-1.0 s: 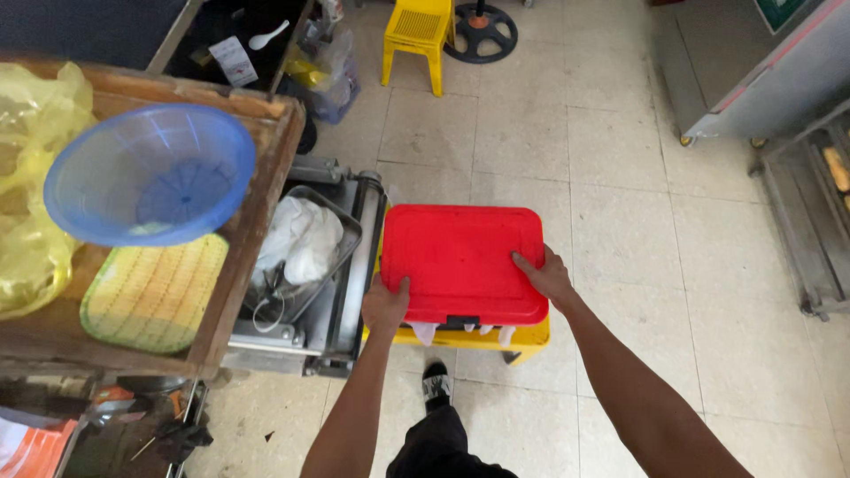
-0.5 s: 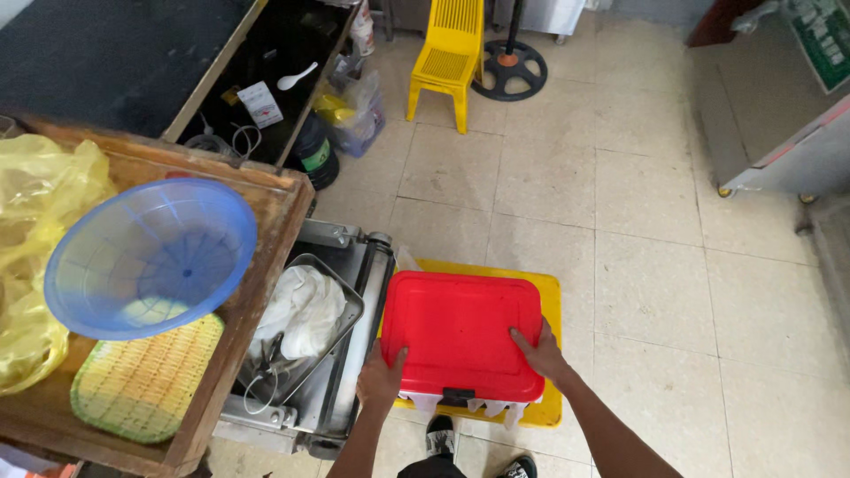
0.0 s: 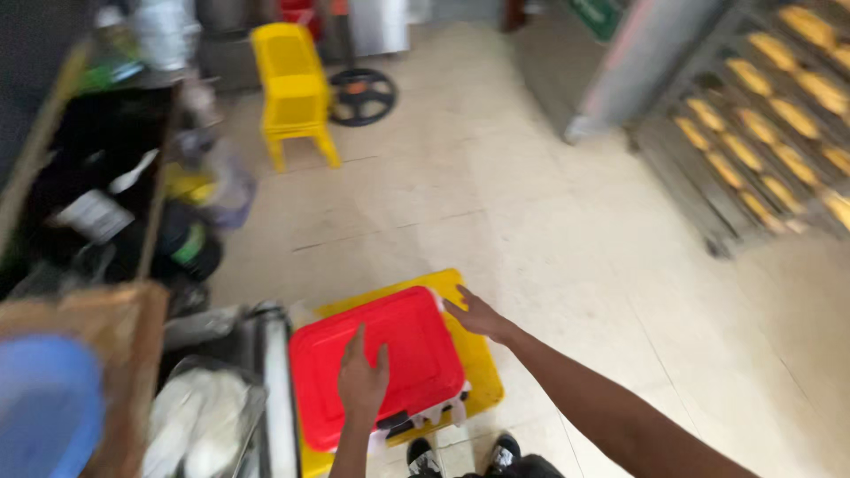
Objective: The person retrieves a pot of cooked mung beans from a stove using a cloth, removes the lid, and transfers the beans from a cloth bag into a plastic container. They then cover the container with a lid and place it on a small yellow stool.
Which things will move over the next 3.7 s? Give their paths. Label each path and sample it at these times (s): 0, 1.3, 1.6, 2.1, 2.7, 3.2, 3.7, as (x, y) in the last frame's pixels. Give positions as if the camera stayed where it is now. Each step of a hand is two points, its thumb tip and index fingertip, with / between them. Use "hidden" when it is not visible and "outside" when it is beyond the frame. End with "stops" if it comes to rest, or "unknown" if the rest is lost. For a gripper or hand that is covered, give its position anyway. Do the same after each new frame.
left hand: (386, 348)/(359, 325) (514, 407)/(514, 388) (509, 445)/(503, 409) outside outside outside outside
right hand: (444, 304)/(462, 286) (630, 404)/(610, 405) (579, 381)/(586, 393) (387, 384)/(382, 400) outside outside outside

